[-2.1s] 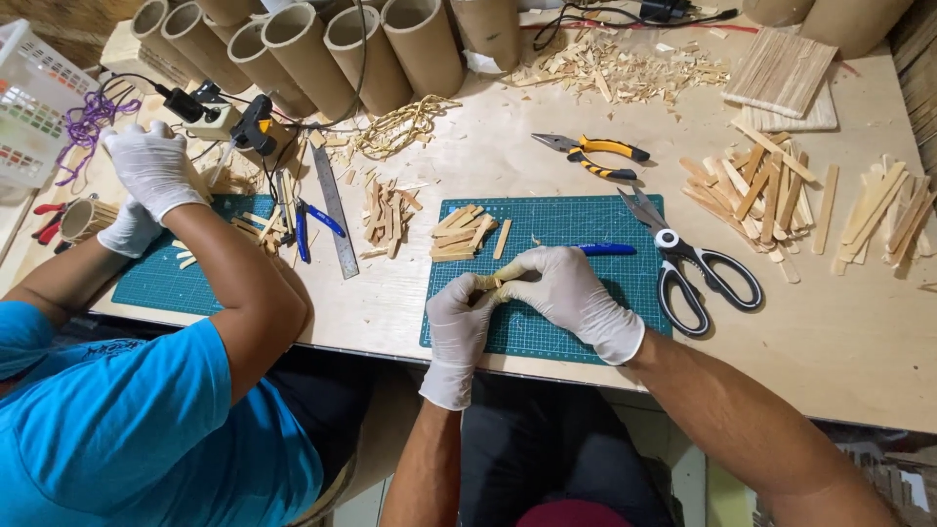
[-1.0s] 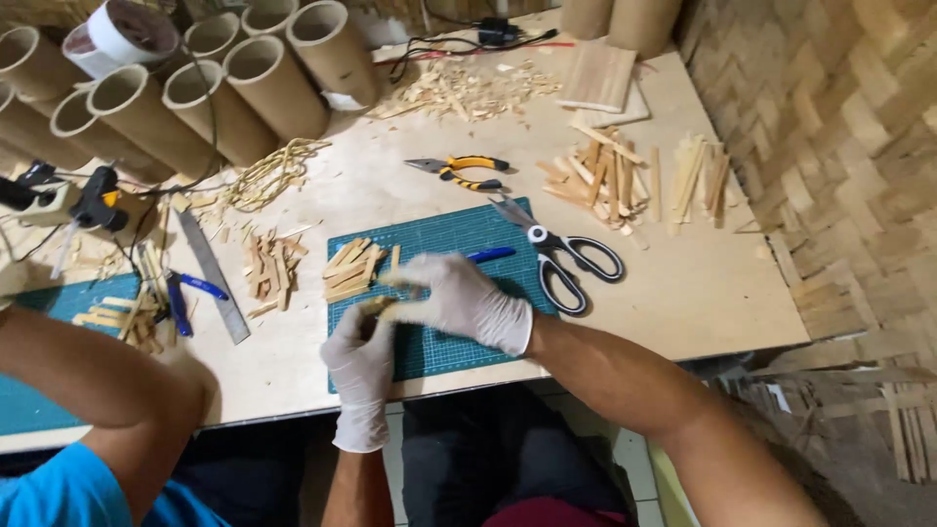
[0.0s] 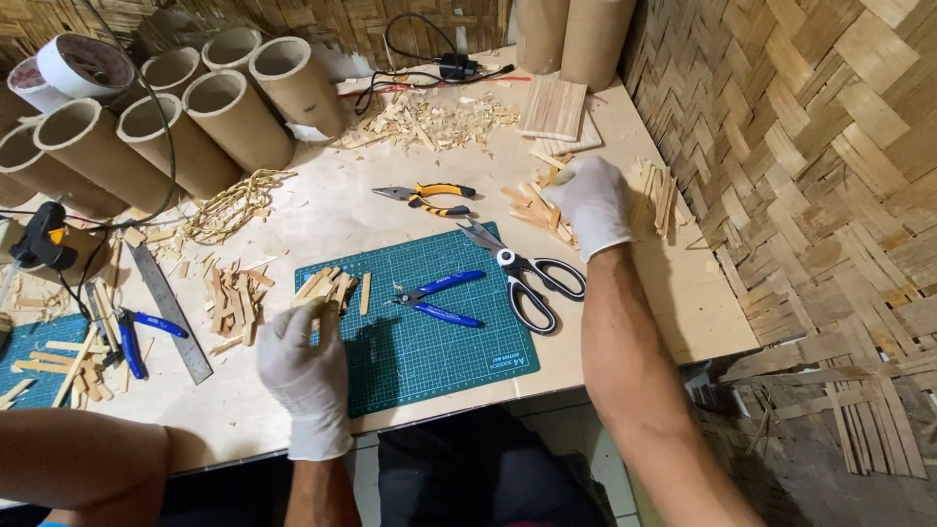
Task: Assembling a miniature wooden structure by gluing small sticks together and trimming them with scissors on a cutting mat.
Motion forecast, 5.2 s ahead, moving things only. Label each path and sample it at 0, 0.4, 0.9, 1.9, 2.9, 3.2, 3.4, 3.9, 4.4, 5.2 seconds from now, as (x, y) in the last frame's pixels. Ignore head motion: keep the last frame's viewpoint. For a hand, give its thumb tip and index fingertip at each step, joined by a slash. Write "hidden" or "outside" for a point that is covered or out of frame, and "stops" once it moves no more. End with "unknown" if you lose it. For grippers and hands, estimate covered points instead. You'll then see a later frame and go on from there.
wooden popsicle stick: hidden hidden (556, 143) (375, 296) (354, 309) (360, 303) (358, 302) (371, 308) (375, 304) (389, 302)
left hand: (324, 300)/(326, 304) (361, 319)/(348, 308) (359, 316)/(350, 308) (381, 320)/(371, 311) (369, 320)/(362, 321) (373, 320)/(363, 314) (373, 319)/(362, 310) (381, 320)/(371, 317) (382, 320)/(374, 315) (394, 342)/(394, 326)
right hand: (544, 191)/(550, 183) (532, 206)/(541, 193) (553, 169)/(557, 151) (378, 291)/(367, 289) (370, 328)/(367, 315) (378, 324)/(375, 313) (378, 325)/(377, 315) (383, 329)/(388, 318) (375, 317)/(367, 302) (390, 321)/(383, 317)

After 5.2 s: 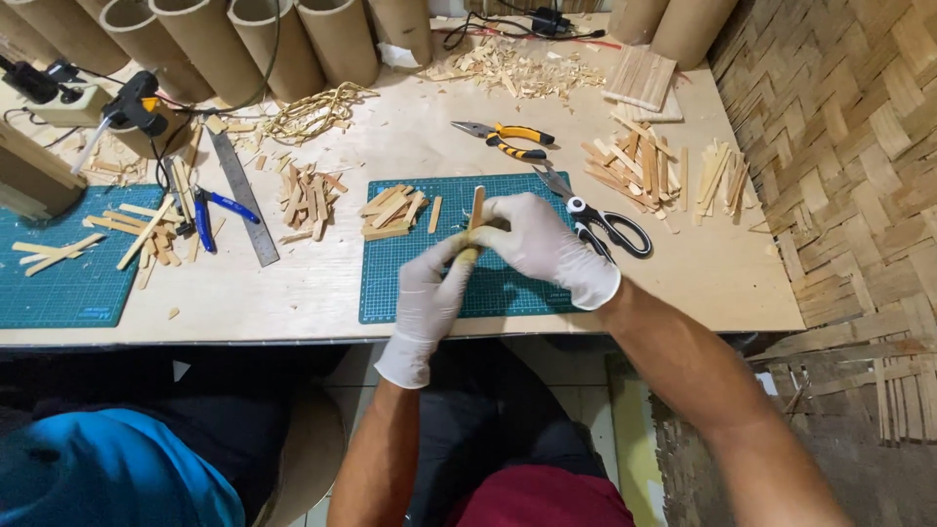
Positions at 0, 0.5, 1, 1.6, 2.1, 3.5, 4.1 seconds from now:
black and white scissors: (586, 215) (586, 215) (582, 217) (569, 281) (515, 323) (480, 302) (485, 262)
wooden popsicle stick: (476, 214) (461, 229) (446, 239) (434, 255) (437, 259) (453, 258) (384, 252)
left hand: (475, 251)/(478, 236) (459, 260)/(467, 259) (441, 270)/(446, 263) (425, 281)/(432, 285) (429, 292)/(437, 294) (448, 294)/(454, 298) (429, 284)/(439, 277)
right hand: (472, 233)/(465, 229) (544, 220)/(544, 207) (586, 253)/(614, 237) (604, 315)/(571, 312) (531, 356)/(538, 344) (492, 327)/(529, 328) (501, 295)/(527, 299)

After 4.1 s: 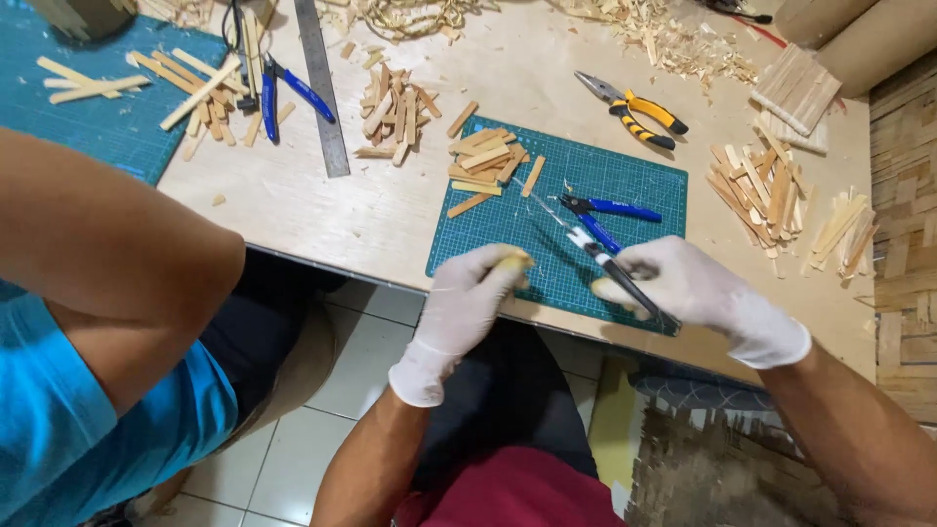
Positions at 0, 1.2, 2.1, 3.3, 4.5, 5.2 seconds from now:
black and white scissors: (597, 255) (720, 260) (721, 262) (729, 273) stops
left hand: (521, 257)/(533, 253) (455, 114)/(456, 125) (544, 172)/(537, 167) (352, 149)/(354, 147) (565, 218)/(575, 199) (484, 175)/(455, 128)
right hand: (595, 294)/(620, 305) (707, 297)/(743, 280) (707, 294)/(738, 278) (740, 296)/(746, 290) (731, 186)/(755, 181) (780, 167)/(780, 167)

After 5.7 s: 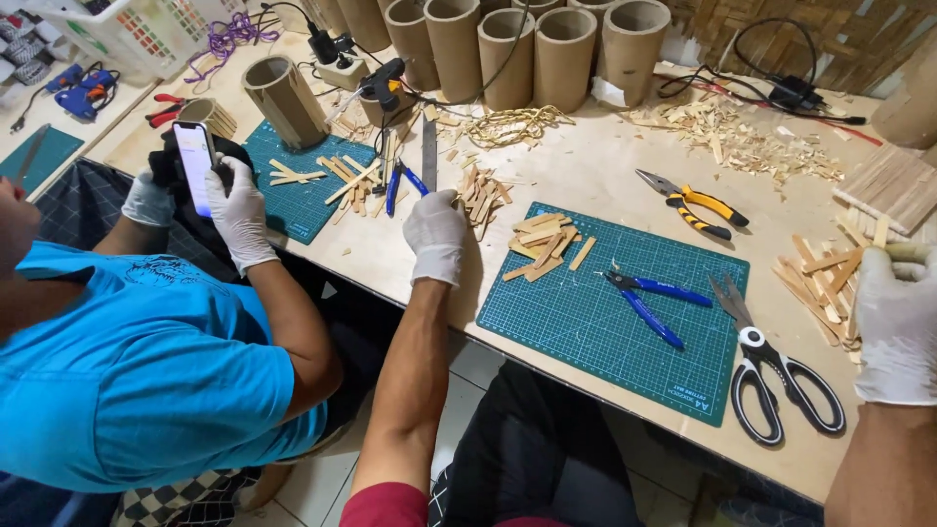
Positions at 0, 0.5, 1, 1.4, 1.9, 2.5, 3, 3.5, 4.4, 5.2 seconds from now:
wooden popsicle stick: (880, 234) (868, 231) (865, 231) (846, 232) (710, 291) (598, 259) (567, 242) (647, 271) (643, 291) (647, 297)
short wooden stick piece: hidden hidden hidden hidden hidden hidden hidden hidden (606, 287) (631, 315)
left hand: (452, 205)/(462, 213) (449, 198)/(454, 202) (454, 198)/(458, 198) (501, 201)/(504, 197) (702, 316)/(703, 281) (607, 274)/(606, 269) (573, 260)/(571, 251) (575, 272)/(572, 267) (596, 301)/(594, 292) (633, 324)/(643, 315)
right hand: (874, 255)/(882, 255) (871, 247)/(870, 250) (866, 249)/(869, 245) (851, 244)/(860, 227) (709, 277)/(730, 246) (643, 336)/(665, 280) (722, 276)/(728, 264) (644, 262)/(642, 254) (641, 280)/(651, 271) (641, 282)/(645, 270)

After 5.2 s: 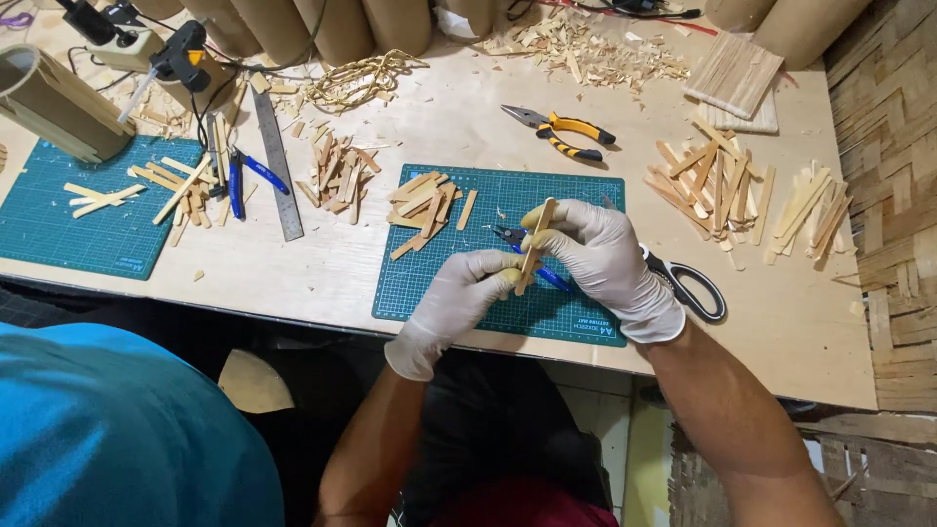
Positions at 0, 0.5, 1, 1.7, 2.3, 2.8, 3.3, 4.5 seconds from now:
wooden popsicle stick: (534, 246) (513, 257) (514, 252) (511, 253) (514, 251) (510, 250) stops
left hand: (528, 277)/(536, 264) (512, 268)/(513, 259) (508, 265)/(512, 259) (502, 262)/(506, 264) (508, 268)/(504, 278) (507, 262)/(504, 277) (507, 264)/(495, 291) (515, 272)/(513, 267)
right hand: (523, 233)/(525, 218) (501, 248)/(503, 243) (505, 248)/(505, 240) (508, 245)/(506, 239) (509, 263)/(510, 249) (505, 258)/(508, 251) (500, 263)/(508, 254) (525, 265)/(517, 244)

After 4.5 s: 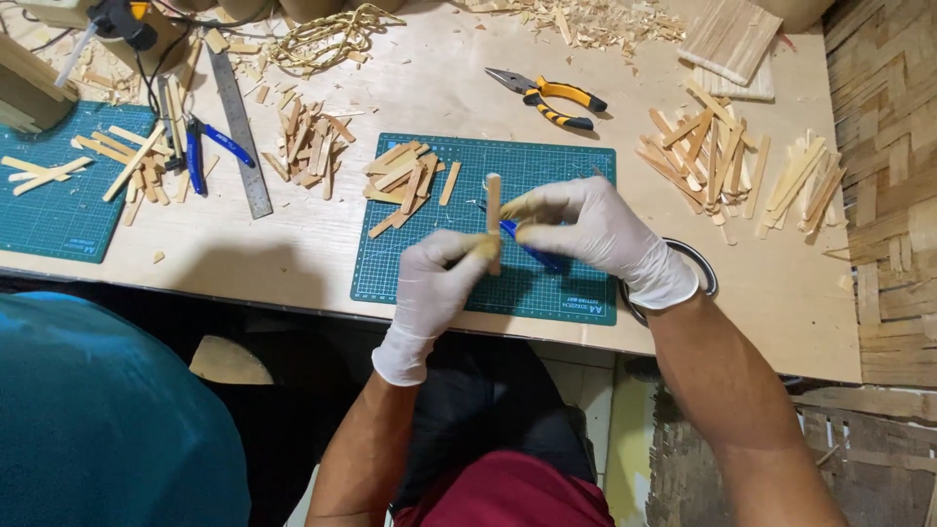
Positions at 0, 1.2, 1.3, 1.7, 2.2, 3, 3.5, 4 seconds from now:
black and white scissors: (659, 266) (639, 245) (645, 244) (616, 284) (550, 296) (539, 289) (538, 278) (534, 264)
wooden popsicle stick: (493, 221) (458, 198) (458, 196) (469, 214) (487, 232) (491, 238) (487, 233) (481, 231)
short wooden stick piece: hidden hidden hidden (467, 241) (480, 266) (483, 275) (481, 272) (473, 268)
left hand: (503, 248)/(500, 243) (450, 228)/(457, 233) (447, 226)/(454, 229) (457, 249)/(483, 244) (474, 269)/(491, 275) (482, 267)/(497, 273) (482, 268)/(484, 276) (469, 258)/(466, 275)
right hand: (513, 241)/(505, 218) (629, 280)/(674, 296) (648, 276)/(670, 285) (628, 340)/(607, 304) (582, 344)/(566, 317) (552, 330)/(560, 318) (526, 311)/(567, 322) (507, 287)/(555, 312)

